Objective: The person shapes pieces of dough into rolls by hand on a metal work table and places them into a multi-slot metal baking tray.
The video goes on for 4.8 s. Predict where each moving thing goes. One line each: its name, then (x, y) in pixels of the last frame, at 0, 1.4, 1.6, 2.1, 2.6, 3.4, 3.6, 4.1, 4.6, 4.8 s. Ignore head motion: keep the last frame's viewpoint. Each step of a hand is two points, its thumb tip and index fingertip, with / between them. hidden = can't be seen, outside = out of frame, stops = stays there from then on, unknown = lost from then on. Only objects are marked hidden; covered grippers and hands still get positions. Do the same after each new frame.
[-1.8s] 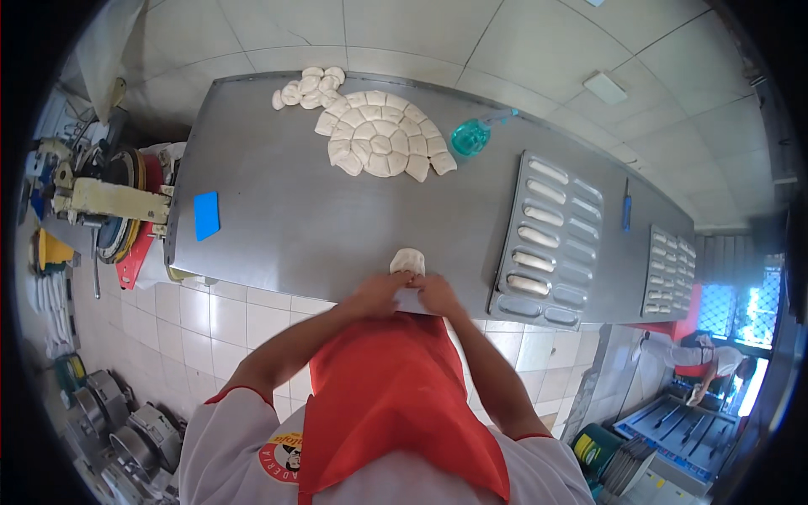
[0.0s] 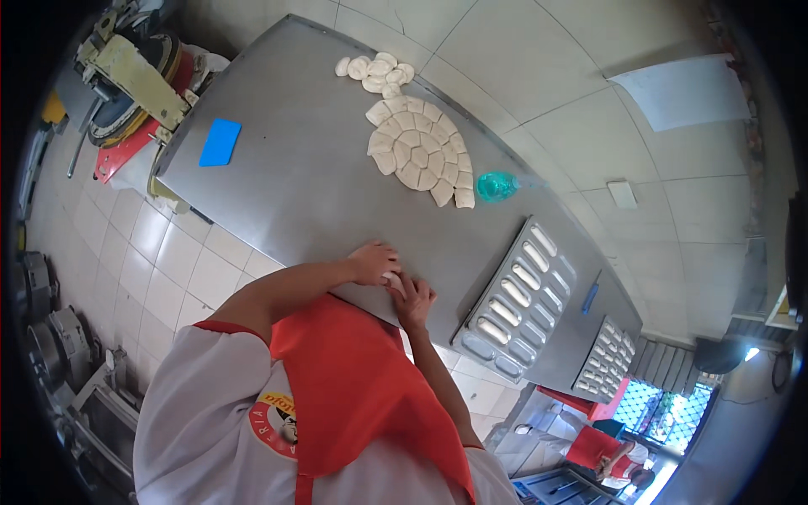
white dough piece: (395, 282) (392, 282) (387, 288) (397, 281) (421, 251) (401, 279) (410, 282) (521, 353) stops
left hand: (388, 284)/(394, 273) (390, 320)/(405, 284) (389, 329)/(404, 297) (406, 308)/(413, 260) (452, 241)/(457, 203) (376, 269)/(386, 259) (390, 273)/(397, 264) (507, 346)/(506, 339) (498, 344)/(502, 340) (498, 346)/(504, 340)
right hand: (390, 289)/(401, 276) (372, 268)/(388, 253) (365, 276)/(385, 259) (381, 265)/(405, 249) (429, 226)/(445, 211) (407, 298)/(418, 287) (420, 303)/(425, 295) (527, 358)/(529, 354) (519, 359)/(521, 353) (519, 358)/(521, 351)

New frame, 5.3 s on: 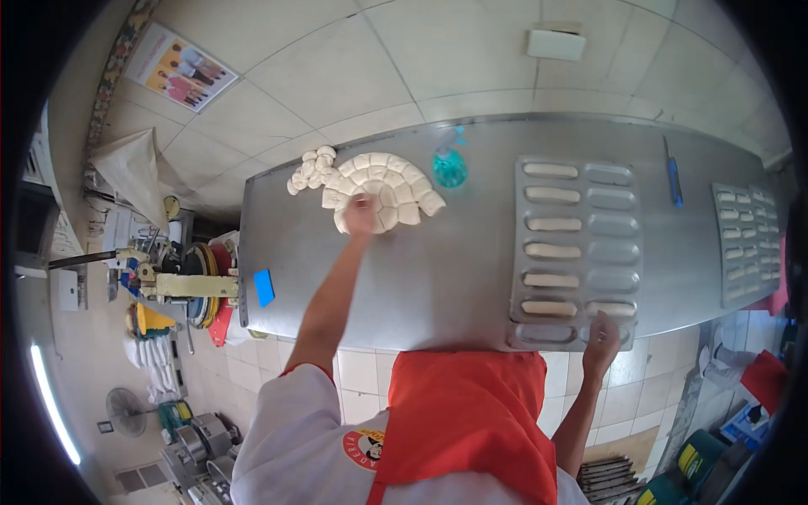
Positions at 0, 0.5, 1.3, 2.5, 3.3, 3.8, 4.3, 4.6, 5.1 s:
white dough piece: (331, 198) (362, 241) (421, 310) (441, 306) (442, 307) (444, 314) (442, 311) (443, 294) (443, 290)
left hand: (373, 200)/(362, 198) (375, 252)/(368, 243) (432, 285)/(434, 288) (446, 303)/(445, 292) (447, 310)/(442, 296) (447, 320)/(444, 303) (421, 326)/(415, 303) (433, 345)/(433, 314) (469, 292)/(460, 258)
right hand: (592, 324)/(597, 312) (415, 291)/(422, 281) (424, 301)/(433, 305) (455, 298)/(459, 288) (454, 308)/(456, 294) (456, 318)/(455, 300) (438, 304)/(442, 284) (438, 280)/(444, 257) (456, 274)/(456, 249)

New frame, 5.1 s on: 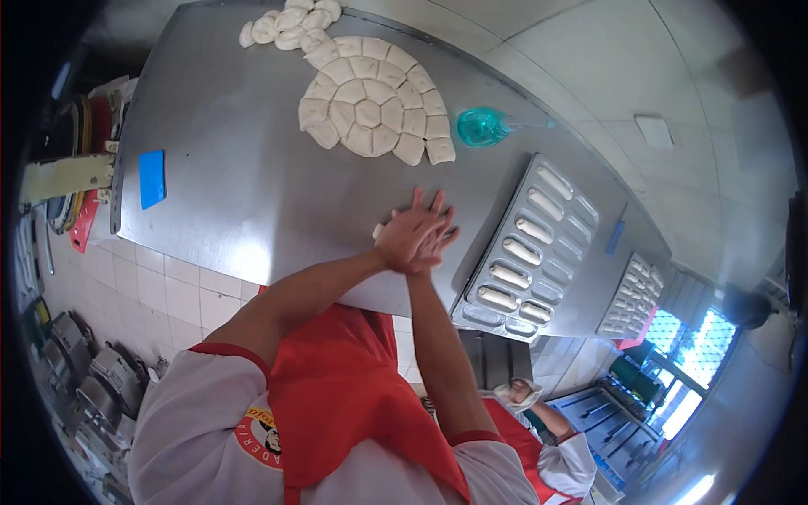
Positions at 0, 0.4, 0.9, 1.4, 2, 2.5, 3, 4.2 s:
white dough piece: (407, 245) (402, 252) (407, 259) (503, 292) (541, 282) (549, 288) stops
white dough piece: (441, 150) (441, 150) (441, 150) (441, 150) (441, 150) (439, 147) (426, 256) (403, 242)
left hand: (437, 259)/(441, 219) (425, 268)/(429, 224) (378, 252)/(386, 238) (474, 282)/(477, 273) (518, 278)/(521, 268) (426, 153)/(427, 138) (432, 230)/(426, 220) (390, 264)/(395, 246)
right hand: (405, 218)/(418, 193) (394, 233)/(416, 211) (418, 273)/(430, 260) (506, 296)/(513, 286) (544, 286)/(546, 279) (526, 309)/(533, 302) (420, 254)/(437, 236) (402, 262)/(403, 240)

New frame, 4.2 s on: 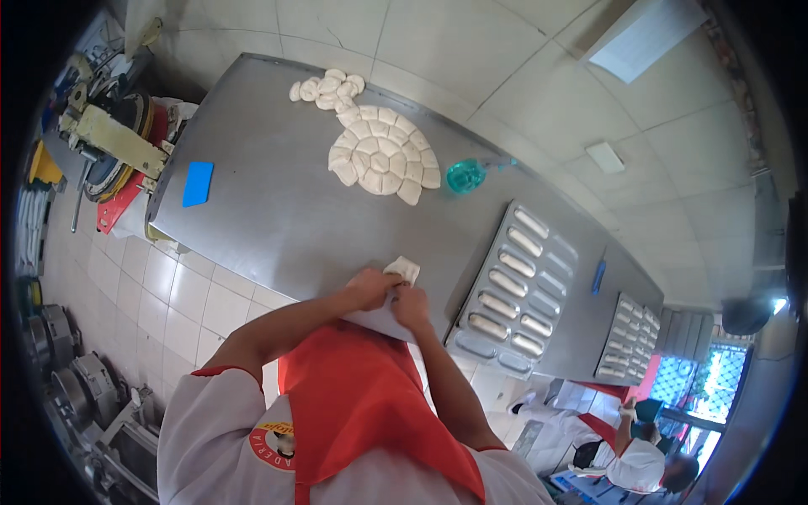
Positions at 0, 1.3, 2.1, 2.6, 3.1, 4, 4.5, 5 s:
white dough piece: (403, 271) (403, 274) (399, 282) (413, 266) (394, 286) (422, 254) (406, 278) (415, 283)
left hand: (390, 294)/(396, 281) (395, 279)/(399, 268) (389, 288)/(398, 267) (351, 290)/(352, 260) (405, 332)/(418, 298) (446, 252)/(444, 221) (389, 275)/(401, 252) (388, 279)/(392, 268)
right hand: (400, 296)/(402, 279) (404, 284)/(408, 268) (399, 291)/(406, 272) (407, 250)/(420, 234) (384, 295)/(396, 274) (421, 250)/(441, 230) (414, 296)/(429, 282) (418, 298)/(424, 285)

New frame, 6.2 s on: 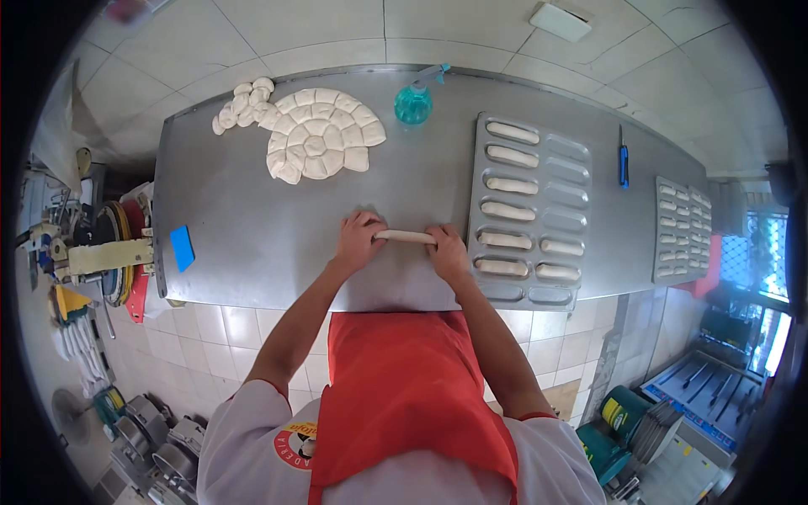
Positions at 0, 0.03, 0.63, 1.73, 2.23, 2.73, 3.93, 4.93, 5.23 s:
white dough piece: (405, 236) (406, 237) (553, 227) (562, 221) stops
white dough piece: (356, 159) (356, 159) (356, 159) (369, 163) (344, 253) (351, 248) (365, 257) (365, 260) (365, 266)
left hand: (380, 246)/(383, 227) (380, 245)/(384, 227) (531, 229)/(535, 214) (371, 182)/(372, 168) (352, 235)/(353, 244) (340, 232)/(340, 220) (362, 254)/(358, 242) (368, 272)/(362, 258) (366, 277)/(363, 252)
right hand: (428, 249)/(429, 233) (430, 246)/(431, 232) (564, 235)/(567, 224) (477, 259)/(484, 239) (360, 252)/(362, 243) (352, 268)/(358, 250) (373, 252)/(374, 236) (375, 271)/(373, 251) (377, 274)/(371, 252)

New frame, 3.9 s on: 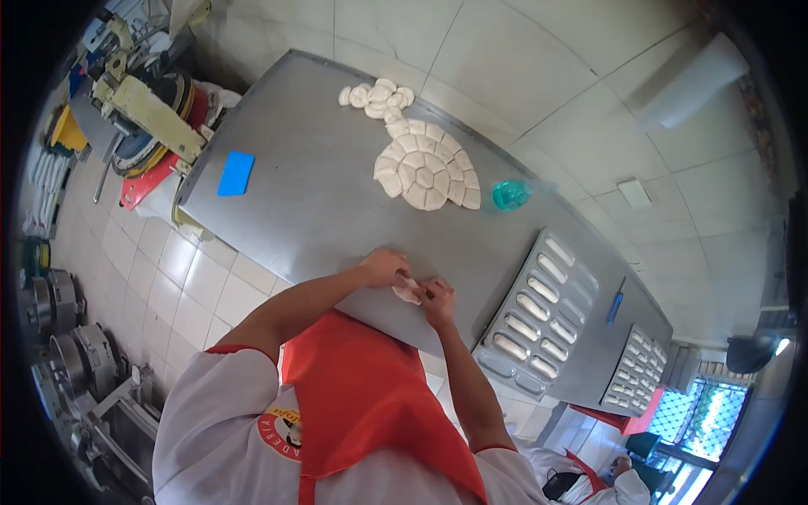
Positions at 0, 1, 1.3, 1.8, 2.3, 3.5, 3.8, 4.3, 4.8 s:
white dough piece: (408, 289) (405, 291) (402, 295) (418, 276) (399, 293) (418, 289) (500, 295) (573, 313) (573, 310)
left hand: (403, 285)/(404, 274) (402, 302)/(401, 288) (397, 306)/(406, 284) (381, 316)/(383, 280) (409, 350)/(427, 308) (393, 285)/(397, 277) (469, 288)/(471, 282) (547, 307)/(551, 301) (463, 231)/(462, 222)
right hand: (412, 288)/(418, 276) (404, 305)/(412, 288) (405, 308)/(412, 287) (418, 255)/(435, 241) (395, 306)/(409, 287) (430, 309)/(436, 299) (499, 314)/(504, 305) (565, 323)/(570, 316) (554, 342)/(561, 337)

